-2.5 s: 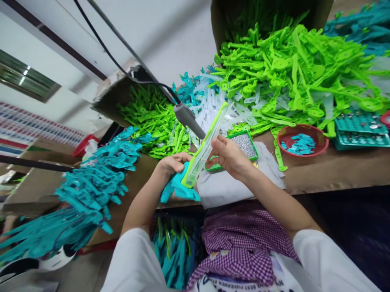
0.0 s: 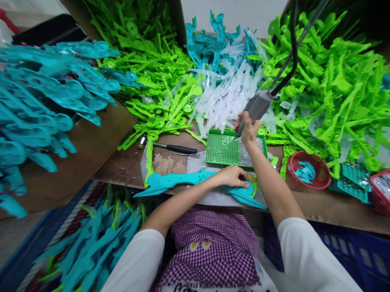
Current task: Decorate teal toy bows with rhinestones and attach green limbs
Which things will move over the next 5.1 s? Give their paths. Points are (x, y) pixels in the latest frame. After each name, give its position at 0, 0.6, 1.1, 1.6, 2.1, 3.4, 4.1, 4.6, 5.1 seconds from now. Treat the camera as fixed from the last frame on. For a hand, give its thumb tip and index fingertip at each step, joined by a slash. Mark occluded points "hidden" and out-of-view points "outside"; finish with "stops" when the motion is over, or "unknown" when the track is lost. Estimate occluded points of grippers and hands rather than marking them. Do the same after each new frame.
grey electric screwdriver: (254, 111) (321, 164) (301, 179) (297, 173) (246, 118) (324, 210) (325, 198) (274, 129) (252, 120)
left hand: (249, 188)/(250, 182) (248, 185)/(250, 183) (249, 186)/(250, 184) (248, 185)/(249, 184) (250, 186)/(247, 183) (252, 185)/(250, 183) (261, 191)/(268, 179) (262, 169)/(264, 152) (245, 159)/(245, 146)
right hand: (244, 112)/(240, 117) (321, 168)/(283, 156) (283, 188)/(266, 174) (287, 184)/(267, 173) (236, 123)/(231, 126) (305, 217)/(275, 194) (296, 201)/(278, 186) (261, 204)/(260, 210) (266, 203)/(267, 209)

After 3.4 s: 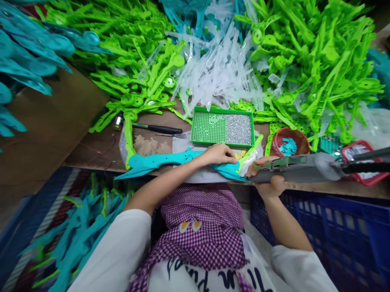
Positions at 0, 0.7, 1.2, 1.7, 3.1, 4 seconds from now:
grey electric screwdriver: (299, 170) (296, 154) (251, 94) (237, 90) (244, 88) (268, 143)
left hand: (237, 162)/(236, 160) (244, 164)/(252, 153) (244, 139)/(248, 123) (228, 131)/(229, 119) (174, 165)/(177, 153) (175, 164)/(177, 152)
right hand: (281, 179)/(257, 164) (275, 166)/(260, 156) (246, 178)/(245, 184) (250, 177)/(251, 182) (225, 81)/(219, 91) (248, 148)/(230, 144)

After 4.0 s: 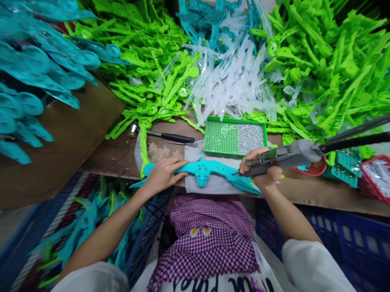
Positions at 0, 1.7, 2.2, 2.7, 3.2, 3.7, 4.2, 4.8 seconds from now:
grey electric screwdriver: (285, 157) (272, 109) stops
left hand: (187, 173)/(189, 161) (188, 172)/(189, 159) (188, 172)/(189, 159) (189, 173)/(191, 160) (189, 173)/(191, 161) (189, 174)/(191, 162) (189, 174)/(191, 162) (143, 169)/(140, 159)
right hand: (275, 169)/(250, 159) (366, 170)/(376, 171) (381, 165)/(384, 168) (278, 180)/(277, 176) (234, 175)/(229, 175) (233, 174)/(225, 175) (231, 173)/(224, 173) (193, 208)/(189, 209)

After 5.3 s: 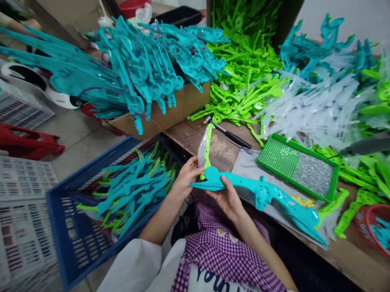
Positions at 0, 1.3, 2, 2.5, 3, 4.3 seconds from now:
teal toy bow with green limbs: (261, 192) (264, 191) (255, 187) (257, 186) (249, 188) (271, 186)
left hand: (206, 168)/(203, 158) (200, 165)/(200, 164) (198, 158)/(199, 155) (199, 157)/(201, 155) (198, 157)/(201, 156) (357, 248)/(338, 231)
right hand: (220, 175)/(213, 174) (223, 178)/(216, 187) (343, 206)/(343, 204) (341, 201)/(351, 201) unknown

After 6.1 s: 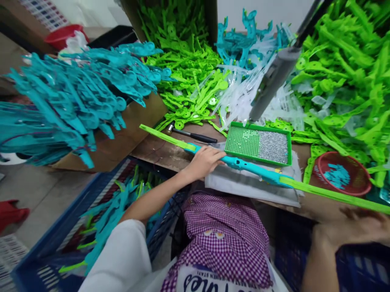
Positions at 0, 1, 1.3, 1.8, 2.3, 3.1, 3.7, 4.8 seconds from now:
teal toy bow with green limbs: (236, 163) (229, 167) (227, 166) (222, 166) (213, 165) (216, 160) (214, 166) (236, 217)
left hand: (223, 161)/(226, 155) (207, 166)/(214, 159) (205, 165)/(212, 157) (208, 171)/(214, 160) (196, 164)/(202, 158) (179, 150)/(176, 142) (182, 154)/(177, 145) unknown

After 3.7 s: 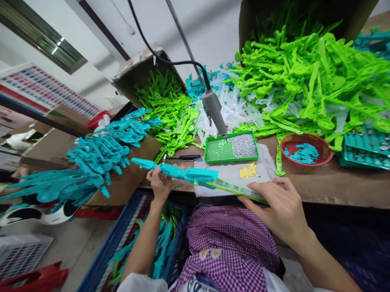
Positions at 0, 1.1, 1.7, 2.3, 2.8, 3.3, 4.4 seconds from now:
teal toy bow with green limbs: (180, 173) (170, 190) (199, 179) (196, 179) (200, 181) (199, 178) (204, 182)
small black-handled hammer: (182, 157) (182, 157) (182, 157) (182, 157) (178, 158) (166, 155) (259, 196)
right hand: (244, 195)/(249, 189) (233, 216)/(234, 208) (265, 179)/(258, 170) (204, 179)/(198, 177) (179, 160)/(181, 157) (173, 154)/(165, 153) (261, 211)/(259, 195)

